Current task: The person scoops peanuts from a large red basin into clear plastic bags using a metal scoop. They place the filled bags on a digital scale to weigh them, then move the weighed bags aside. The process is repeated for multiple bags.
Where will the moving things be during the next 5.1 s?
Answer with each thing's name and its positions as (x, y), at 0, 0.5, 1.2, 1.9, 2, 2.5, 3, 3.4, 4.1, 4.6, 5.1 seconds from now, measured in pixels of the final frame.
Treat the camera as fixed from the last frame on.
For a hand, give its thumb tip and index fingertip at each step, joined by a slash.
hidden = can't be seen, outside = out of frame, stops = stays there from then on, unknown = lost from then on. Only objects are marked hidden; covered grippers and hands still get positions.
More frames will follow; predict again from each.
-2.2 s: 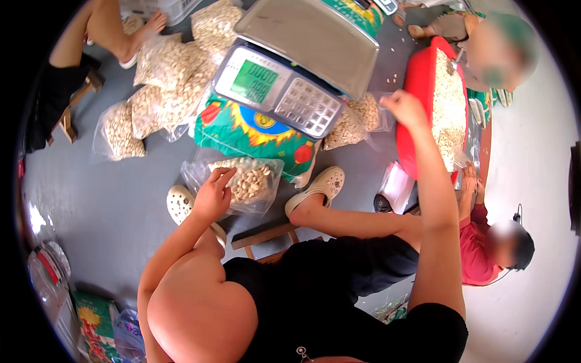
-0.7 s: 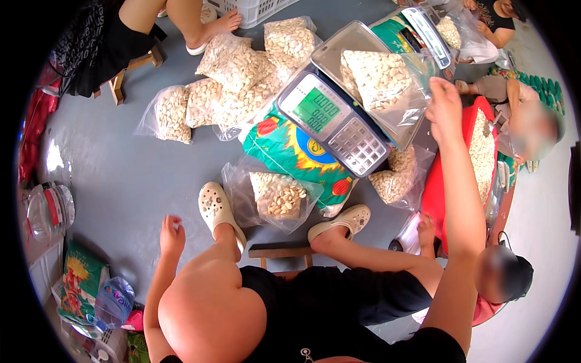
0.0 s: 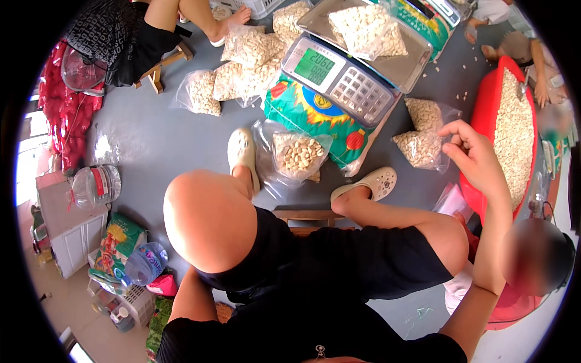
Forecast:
clear bag of peanuts: (368, 32) (368, 32) (368, 32) (367, 25) (373, 14) (350, 18) stops
left hand: (219, 219)/(221, 220) (242, 153)/(249, 158) (263, 116)/(276, 128) (311, 35)/(334, 27) (345, 27)/(366, 25) (274, 114)/(276, 107) (278, 142)/(282, 143) (279, 151)/(272, 147) (284, 156)/(274, 157) (282, 157)/(272, 162) (283, 159)/(273, 164)
right hand: (446, 145)/(445, 134) (441, 50)/(442, 39) (405, 24)/(410, 26) (425, 35)/(430, 35) (420, 37)/(427, 37) (373, 31)/(388, 23) (377, 16)/(386, 14) (395, 6)/(395, 11) (312, 149)/(307, 156) (399, 39)/(394, 31) (368, 35)/(375, 16)

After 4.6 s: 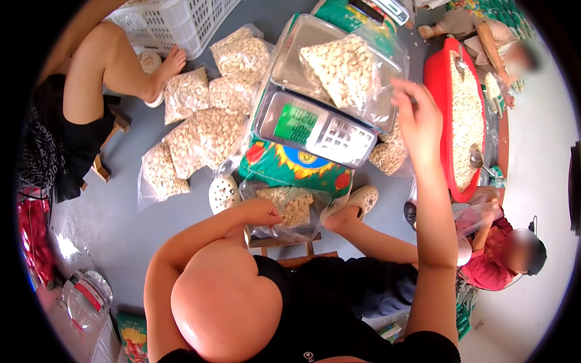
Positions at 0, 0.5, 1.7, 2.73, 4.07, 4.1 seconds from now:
clear bag of peanuts: (345, 69) (345, 69) (345, 69) (341, 70) (211, 105) (211, 105)
right hand: (397, 98)/(391, 88) (339, 71)/(344, 48) (359, 151)/(353, 149) (361, 68)/(377, 76) (411, 100)/(414, 108) (416, 113)/(421, 118)

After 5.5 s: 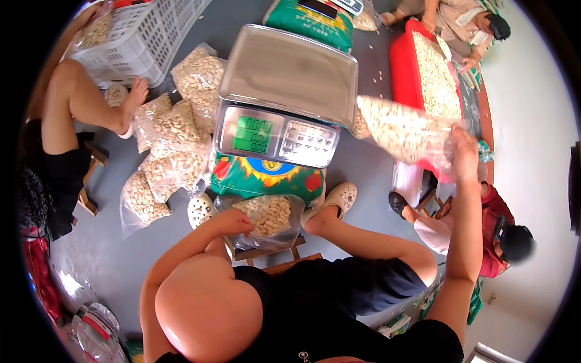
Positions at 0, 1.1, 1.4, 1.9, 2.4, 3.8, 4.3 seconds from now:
clear bag of peanuts: (401, 130) (276, 76) stops
right hand: (452, 126)/(445, 135) (305, 82)/(301, 57) (302, 80)/(303, 45) (291, 75)/(283, 52) (309, 54)/(310, 44) (333, 77)/(325, 73) (292, 75)/(299, 49)

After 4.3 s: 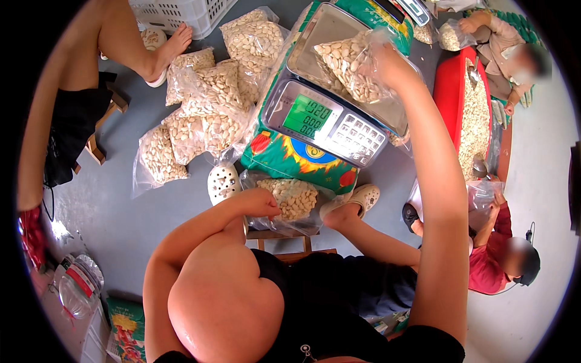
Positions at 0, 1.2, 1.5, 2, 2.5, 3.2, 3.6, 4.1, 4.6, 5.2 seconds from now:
right hand: (359, 67)/(371, 43) (398, 51)/(401, 49) (405, 51)/(402, 55) (416, 57)/(409, 58) (301, 220)/(300, 211) (392, 79)/(389, 70) (369, 74)/(369, 62) (417, 113)/(411, 105) (335, 211)/(332, 200) (395, 65)/(407, 89)

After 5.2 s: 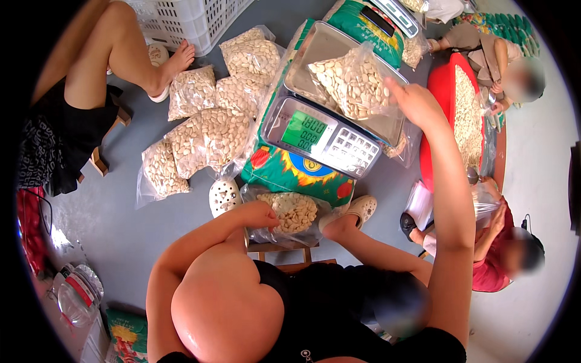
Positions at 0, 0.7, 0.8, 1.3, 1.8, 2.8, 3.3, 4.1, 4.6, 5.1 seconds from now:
clear bag of peanuts: (354, 84) (326, 54) (287, 45) (206, 106) (213, 101) stops
clear bag of peanuts: (397, 145) (397, 145) (397, 145) (397, 145) (397, 145) (393, 138) (448, 125) (366, 81) (363, 92) (363, 92)
right hand: (384, 79)/(397, 101) (376, 18)/(379, 40) outside/(353, 15) (208, 81)/(223, 83) (415, 139)/(420, 142) (405, 130)/(403, 139) (478, 118)/(468, 128) (421, 81)/(408, 89) (377, 78)/(382, 69) (353, 86)/(368, 62)

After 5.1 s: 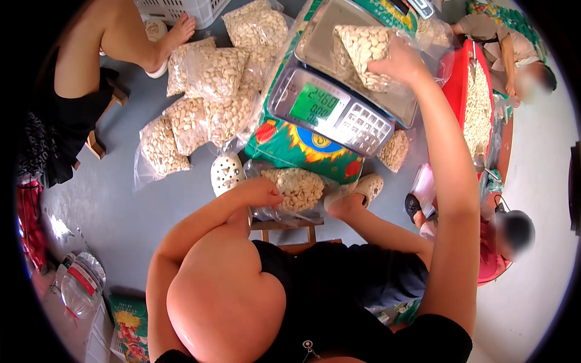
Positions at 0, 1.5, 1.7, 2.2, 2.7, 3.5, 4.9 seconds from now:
partly filled open bag of peanuts: (297, 189) (298, 189) (296, 192) (310, 198) (314, 201) (319, 194) (315, 204)
empty clear plastic bag: hidden (263, 172) (263, 172) (263, 172) (269, 191) (260, 174) (277, 158)
left hand: (280, 199)/(272, 205) (282, 204)/(270, 202) (281, 201)/(270, 200) (281, 214)/(266, 214) (254, 180)/(255, 162) (222, 135)/(219, 145) (269, 201)/(270, 157)
right hand: (371, 61)/(386, 38) (328, 206)/(335, 214) (317, 207)/(321, 211) (347, 223)/(350, 221) (353, 227)/(359, 230) (354, 207)/(361, 203) (295, 163)/(295, 155)

